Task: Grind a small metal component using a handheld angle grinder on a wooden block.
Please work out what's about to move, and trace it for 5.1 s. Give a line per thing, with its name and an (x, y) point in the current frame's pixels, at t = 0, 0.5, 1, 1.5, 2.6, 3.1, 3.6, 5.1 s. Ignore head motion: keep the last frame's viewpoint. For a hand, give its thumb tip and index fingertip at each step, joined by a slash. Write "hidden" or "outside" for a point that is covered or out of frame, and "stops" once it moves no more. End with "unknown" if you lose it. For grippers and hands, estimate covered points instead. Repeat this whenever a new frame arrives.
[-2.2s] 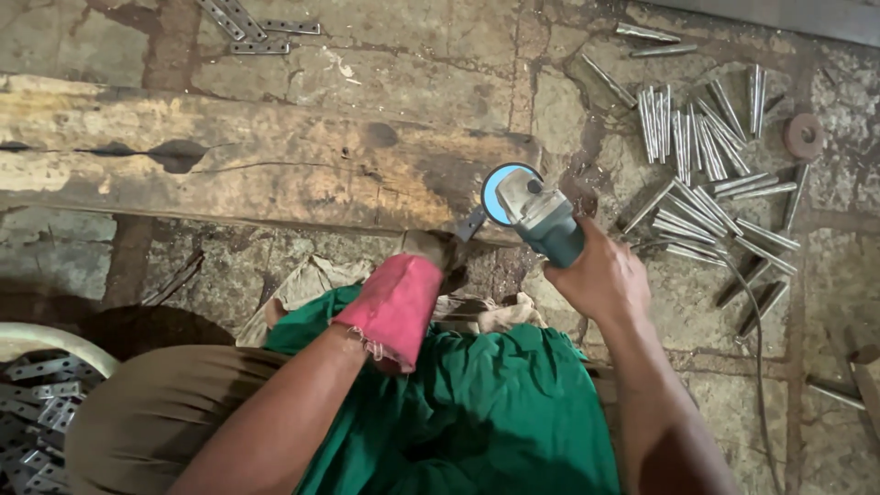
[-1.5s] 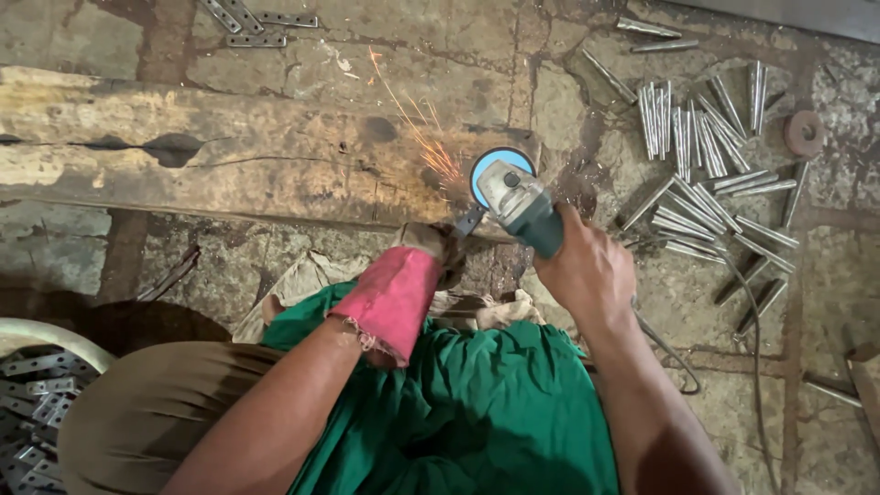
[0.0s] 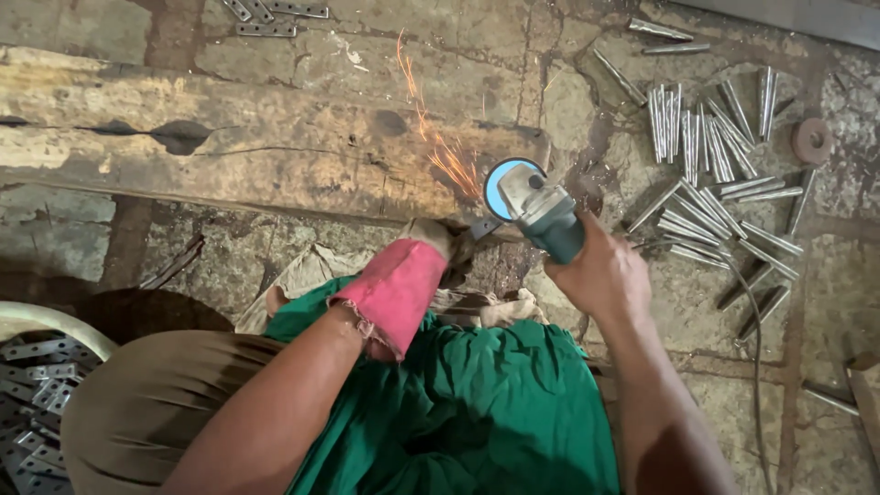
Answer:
angle grinder with blue disc: (543, 216) (541, 230) (527, 232) (516, 232) (547, 213) (562, 218) (554, 221) (563, 207)
small metal plate with holes: (481, 228) (478, 232) (473, 235) hidden (489, 233) (486, 226) (483, 225) (474, 212)
left hand: (418, 298)/(423, 287) (411, 312)/(415, 299) (416, 305)/(432, 281) (414, 307)/(431, 284) (443, 262)/(449, 253) (440, 260)/(443, 261) (425, 298)/(427, 293) (441, 231)/(444, 233)
right hand: (550, 271)/(586, 214) (551, 276)/(578, 222) (541, 278)/(563, 226) (535, 279)/(556, 231) (553, 265)/(586, 217) (563, 271)/(594, 224) (559, 273)/(591, 222) (575, 260)/(600, 217)

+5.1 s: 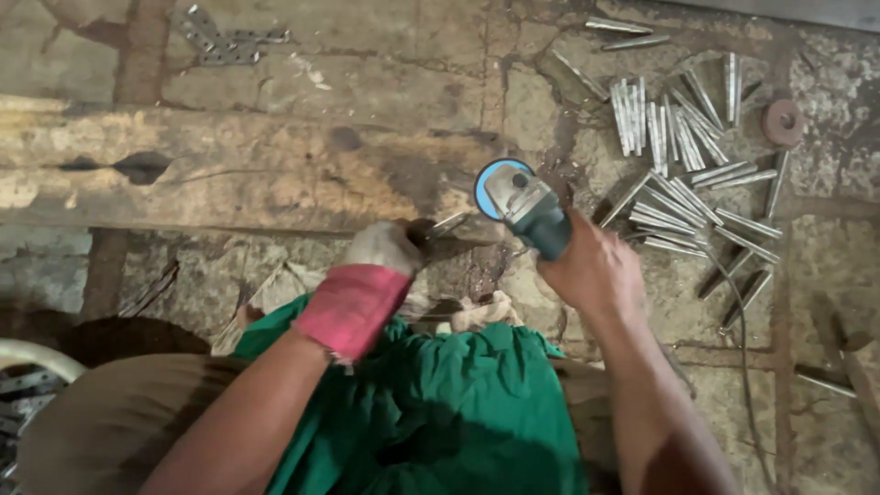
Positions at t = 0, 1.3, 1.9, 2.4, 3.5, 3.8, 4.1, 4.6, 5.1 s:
angle grinder with blue disc: (529, 212) (511, 225) (538, 216) (559, 217) (543, 221) (527, 230) (549, 220) (536, 225) (557, 221)
small metal plate with holes: (445, 223) (447, 229) (465, 227) (462, 224) (464, 226) (454, 226) (467, 225) (463, 230) (473, 229)
left hand: (414, 243)/(418, 245) (408, 239)/(407, 241) (435, 248)/(436, 242) (420, 253)/(416, 241) (425, 252)/(421, 243) (425, 249)/(422, 241) (431, 262)/(425, 251) (437, 258)/(438, 265) (436, 261)/(428, 263)
right hand: (544, 263)/(568, 218) (528, 277)/(547, 230) (537, 267)/(567, 220) (559, 267)/(589, 230) (540, 274)/(573, 227) (534, 280)/(568, 223) (550, 268)/(582, 220) (541, 275)/(576, 223) (562, 272)/(593, 222)

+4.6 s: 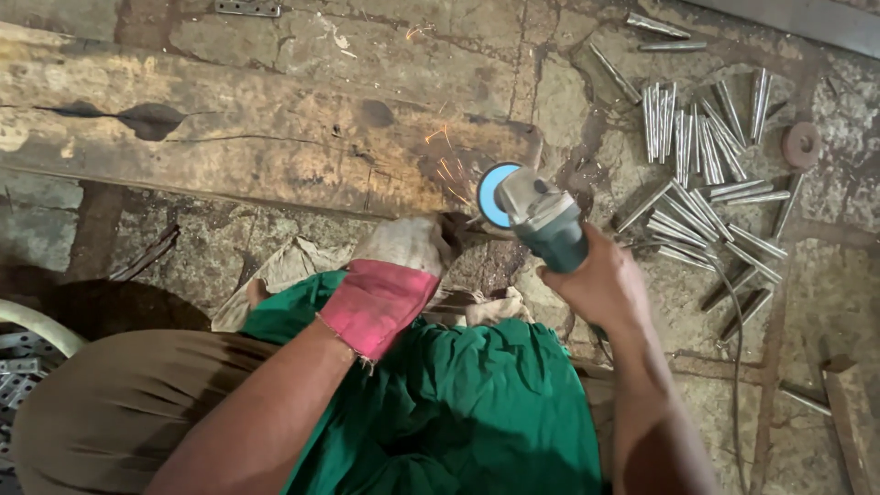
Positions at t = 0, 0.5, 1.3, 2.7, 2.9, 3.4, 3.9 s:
angle grinder with blue disc: (545, 223) (565, 221) (565, 222) (533, 221) (542, 213) (530, 219) (521, 224)
small metal plate with holes: (472, 221) (480, 221) (451, 207) (458, 224) stops
left hand: (442, 249)/(441, 255) (439, 251)/(430, 251) (390, 236)/(398, 239) (437, 248)/(427, 248) stops
right hand: (545, 275)/(583, 225) (565, 274)/(599, 226) (562, 273)/(592, 231) (537, 272)/(574, 218) (541, 267)/(580, 216) (540, 266)/(573, 220) (535, 268)/(561, 220)

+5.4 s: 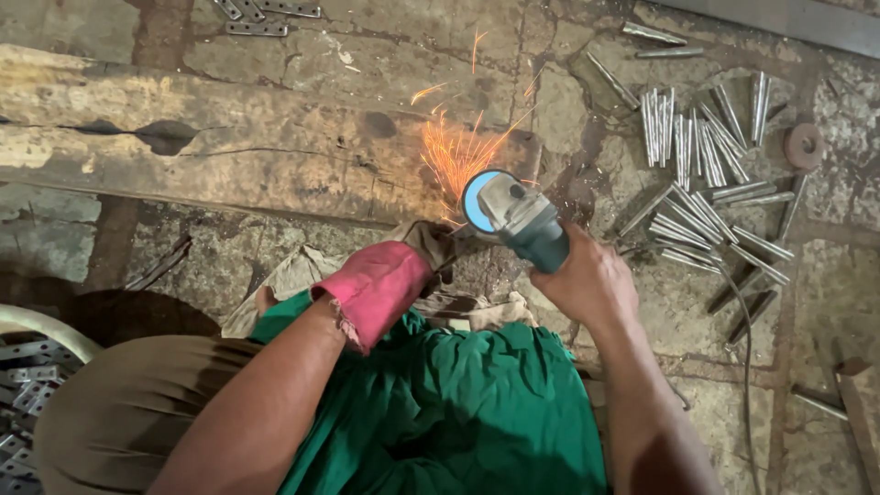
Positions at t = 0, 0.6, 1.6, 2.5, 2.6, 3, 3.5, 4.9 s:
angle grinder with blue disc: (527, 226) (549, 210) (536, 221) (571, 213) (570, 211) (574, 221) (569, 227) (546, 250)
small metal plate with holes: (461, 231) (473, 227) (463, 228) (460, 223) (465, 226) (430, 214) (438, 221) (455, 243)
left hand: (401, 276)/(400, 285) (427, 272)/(418, 284) (419, 251)/(417, 243) (414, 248)/(408, 245) (416, 251)/(410, 248) (418, 257)/(412, 256) (430, 261)/(425, 263) (420, 288)/(416, 295)
right hand: (532, 278)/(565, 225) (549, 264)/(585, 225) (539, 272)/(568, 227) (563, 264)/(599, 228) (563, 263)/(600, 229) (564, 273)/(601, 240) (562, 278)/(596, 247) (542, 298)/(565, 263)

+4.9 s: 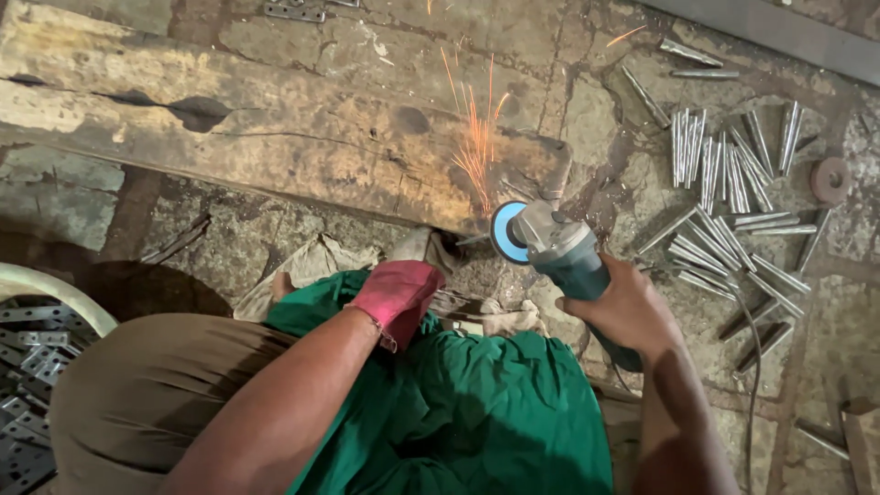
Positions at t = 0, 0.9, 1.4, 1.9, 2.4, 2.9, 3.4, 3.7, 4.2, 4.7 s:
angle grinder with blue disc: (567, 256) (558, 247) (558, 244) (573, 239) (572, 246) (566, 243) (563, 249) (581, 247) (585, 244) (558, 243)
small metal plate with holes: (472, 241) (466, 239) (467, 238) (479, 225) (480, 224) (478, 221) (479, 218) (475, 222) stops
left hand: (433, 283)/(428, 290) (428, 279)/(429, 281) (423, 284)/(421, 287) (423, 305)/(431, 296) (428, 292)/(432, 293) (429, 287)/(440, 281) (421, 297)/(428, 291) (434, 261)/(441, 269) (436, 254)/(428, 262) (436, 285)/(437, 284)
right hand: (560, 303)/(584, 270) (552, 296)/(580, 259) (552, 294)/(584, 250) (567, 287)/(594, 254) (561, 294)/(588, 262) (556, 293)/(582, 254) (560, 300)/(604, 247) (572, 296)/(600, 256) (579, 293)/(610, 242) (557, 295)/(581, 259)

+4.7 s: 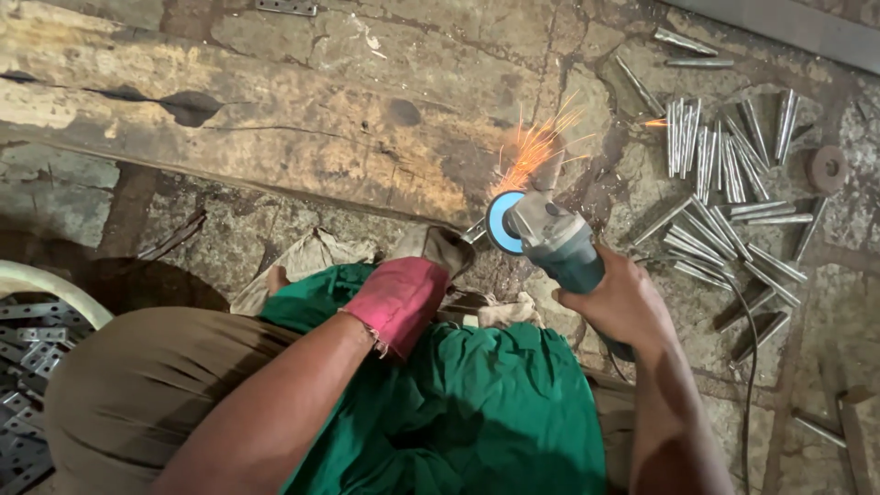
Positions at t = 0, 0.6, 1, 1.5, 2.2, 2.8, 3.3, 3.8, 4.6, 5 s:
angle grinder with blue disc: (560, 246) (564, 252) (560, 250) (574, 250) (564, 251) (560, 262) (564, 250) (558, 255) (568, 251) (547, 260)
left hand: (438, 289)/(439, 288) (436, 294)/(433, 293) (436, 288)/(433, 292) (418, 245)/(418, 243) (431, 251)/(435, 237) (427, 251)/(429, 238) (434, 246)/(429, 241) (419, 263)/(428, 243) (443, 243)/(442, 241) (439, 247)/(447, 242)
right hand: (559, 299)/(583, 263) (559, 300)/(585, 263) (557, 301)/(579, 265) (569, 301)/(594, 273) (561, 307)/(577, 277) (560, 311)/(584, 271) (559, 304)/(582, 267) (560, 304)/(599, 251) (562, 304)/(579, 275) (557, 311)/(582, 254)

